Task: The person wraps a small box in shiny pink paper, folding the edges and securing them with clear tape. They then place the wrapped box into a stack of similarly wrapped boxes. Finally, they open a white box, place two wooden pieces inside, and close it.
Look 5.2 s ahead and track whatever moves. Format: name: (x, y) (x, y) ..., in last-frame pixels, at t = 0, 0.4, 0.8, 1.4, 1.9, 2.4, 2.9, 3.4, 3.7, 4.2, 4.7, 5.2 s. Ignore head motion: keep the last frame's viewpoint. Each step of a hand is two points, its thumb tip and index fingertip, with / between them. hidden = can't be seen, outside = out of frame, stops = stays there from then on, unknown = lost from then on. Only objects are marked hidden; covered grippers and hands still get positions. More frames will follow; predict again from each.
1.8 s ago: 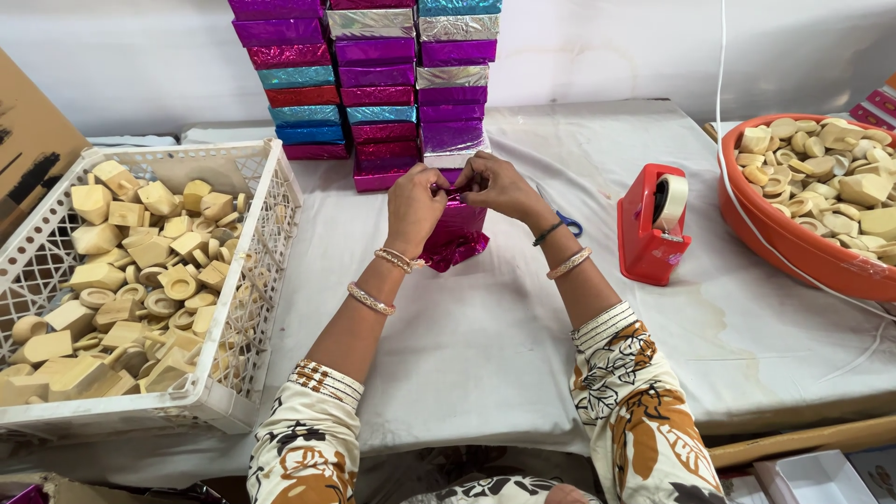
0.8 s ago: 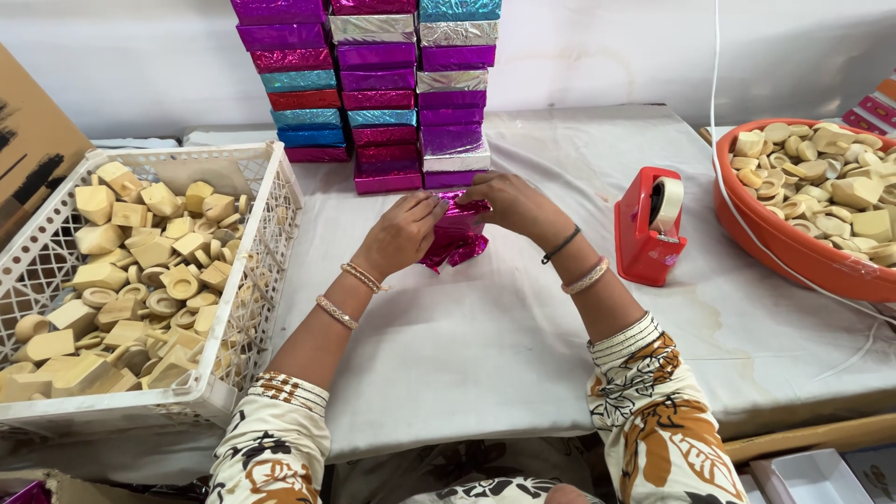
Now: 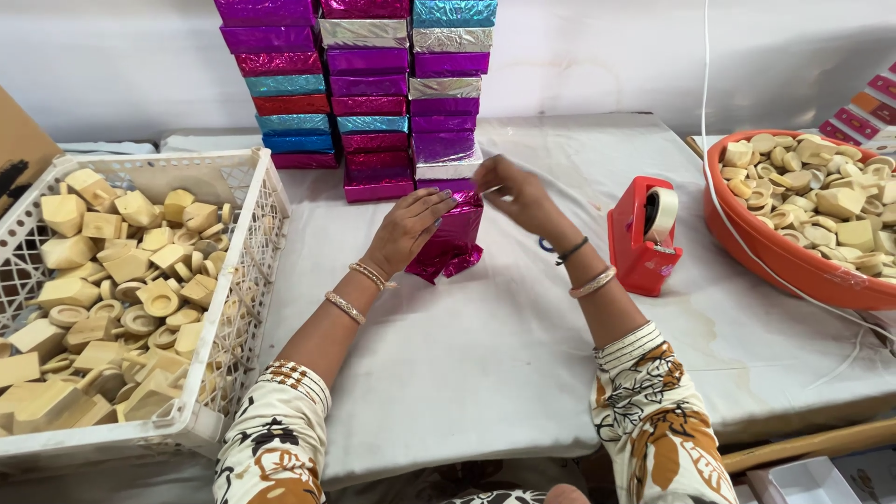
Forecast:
strip of clear tape: hidden hidden hidden hidden hidden hidden hidden hidden (667, 245) (670, 249) (664, 265) (570, 229)
right hand: (480, 203)/(476, 182) (481, 204)/(472, 200) (477, 213)/(467, 205) (475, 212)/(466, 201) (620, 182)/(627, 183) (688, 223)/(705, 233) (676, 229)/(688, 238) (679, 233)/(685, 237) (673, 252)/(684, 254) (671, 256)/(670, 258) (660, 261)/(664, 265) (498, 196)/(505, 196)

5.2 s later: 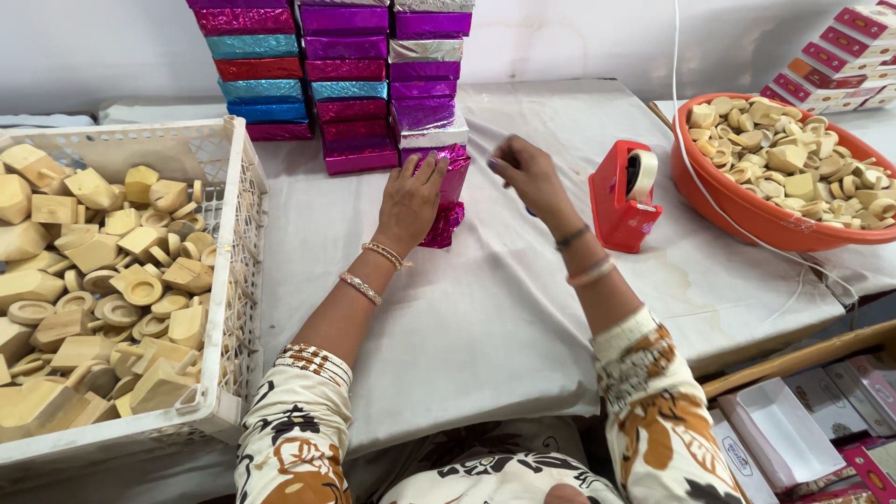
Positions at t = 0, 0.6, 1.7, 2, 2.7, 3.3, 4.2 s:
strip of clear tape: (556, 191) (448, 151) hidden hidden hidden hidden hidden
left hand: (436, 186)/(444, 156) (434, 184)/(440, 154) (422, 185)/(422, 163) (421, 185)/(427, 164) stops
right hand: (492, 159)/(498, 159) (452, 153)/(459, 154) (449, 152)/(449, 152) (449, 150)/(448, 151) (649, 192)/(659, 195) (650, 194)/(659, 198) (652, 209)/(677, 206)

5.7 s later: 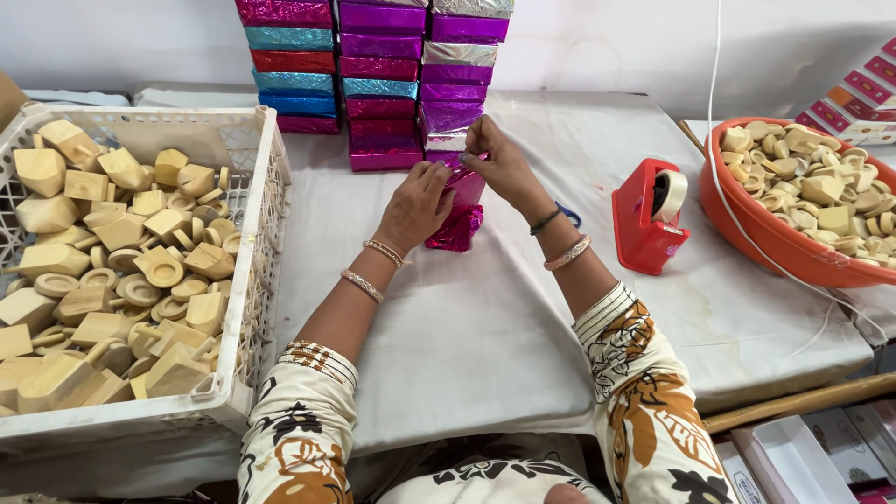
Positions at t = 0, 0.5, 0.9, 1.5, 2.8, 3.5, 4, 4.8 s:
small box wrapped in shiny pink paper: (456, 204) (456, 203) (454, 204) (452, 197) (452, 144) (453, 170) stops
left hand: (452, 192)/(449, 169) (452, 192)/(446, 169) (451, 192)/(446, 169) (448, 191)/(444, 166) (451, 156)/(423, 123) (446, 151)/(432, 109) (436, 151)/(421, 136) (452, 154)/(434, 95)
right hand: (461, 159)/(473, 144) (453, 160)/(465, 145) (453, 165)/(463, 144) (460, 151)/(469, 145) (465, 145)/(469, 108) (467, 161)/(468, 131) (466, 166)/(463, 134) (462, 166)/(460, 131)

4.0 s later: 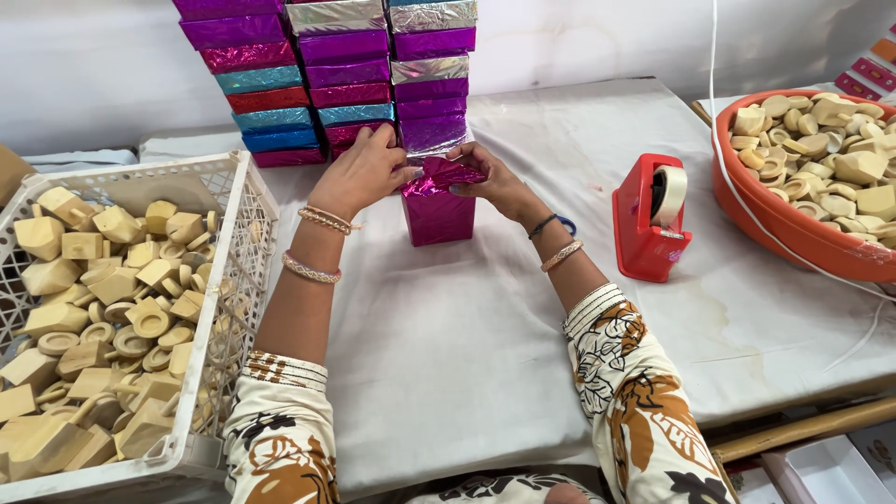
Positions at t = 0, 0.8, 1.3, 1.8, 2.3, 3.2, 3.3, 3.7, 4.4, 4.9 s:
left hand: (417, 181)/(402, 167) (439, 179)/(413, 123) (440, 176)/(407, 123) (445, 177)/(411, 125) (439, 170)/(426, 138) (435, 165)/(426, 156) (434, 163)/(424, 156) (430, 157)/(419, 155) (426, 142)/(419, 134) (398, 180)/(371, 173)
right hand: (453, 191)/(448, 158) (449, 191)/(444, 155) (466, 176)/(463, 163) (459, 160)/(454, 125) (451, 173)/(467, 144) (446, 171)/(444, 153) (443, 173)/(439, 153) (434, 177)/(435, 156) (439, 186)/(434, 164) (442, 188)/(415, 181)

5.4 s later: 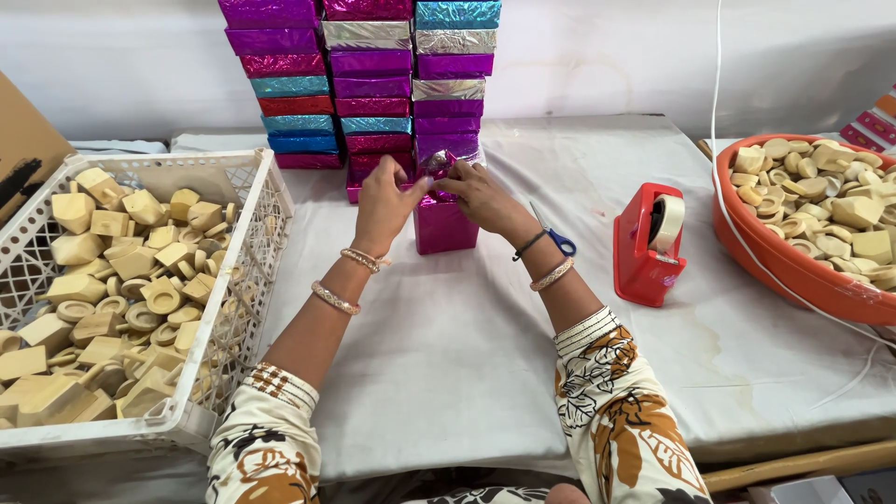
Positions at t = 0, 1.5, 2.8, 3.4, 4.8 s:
left hand: (425, 179)/(402, 183) (429, 189)/(422, 179) (403, 195)/(409, 181) (447, 213)/(446, 188) (465, 227)/(453, 192)
right hand: (458, 199)/(430, 186) (459, 194)/(442, 179) (455, 188)/(434, 181) (471, 181)/(463, 161) (490, 142)/(486, 135)

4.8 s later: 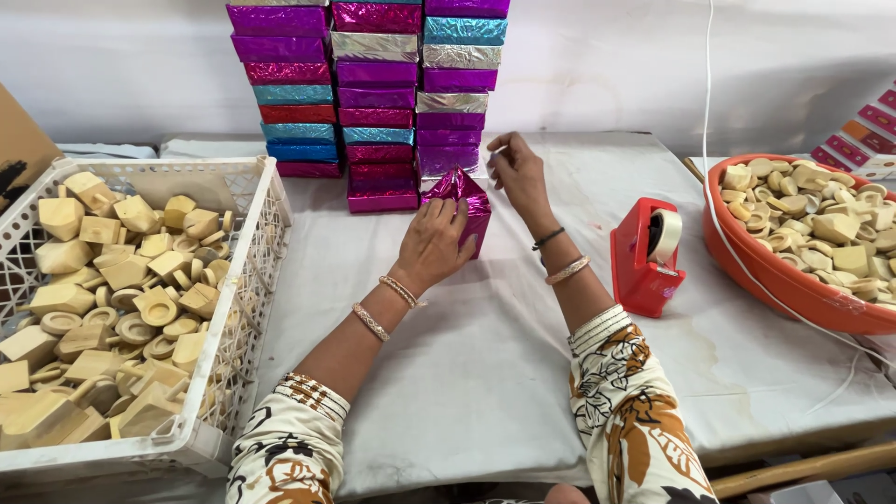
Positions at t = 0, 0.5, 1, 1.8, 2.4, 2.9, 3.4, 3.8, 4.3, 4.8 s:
left hand: (472, 237)/(461, 203) (448, 208)/(443, 182) (423, 183)/(417, 155) (438, 182)/(434, 177) (435, 181)/(437, 180) (447, 190)/(437, 177) stops
right hand: (495, 155)/(491, 149) (462, 196)/(472, 174) (474, 180)/(466, 161) (463, 183)/(460, 170) (461, 185)/(465, 181) (458, 189)/(462, 175) (469, 194)/(461, 178) (464, 184)/(463, 177) (467, 185)/(463, 180) (460, 193)/(461, 181)

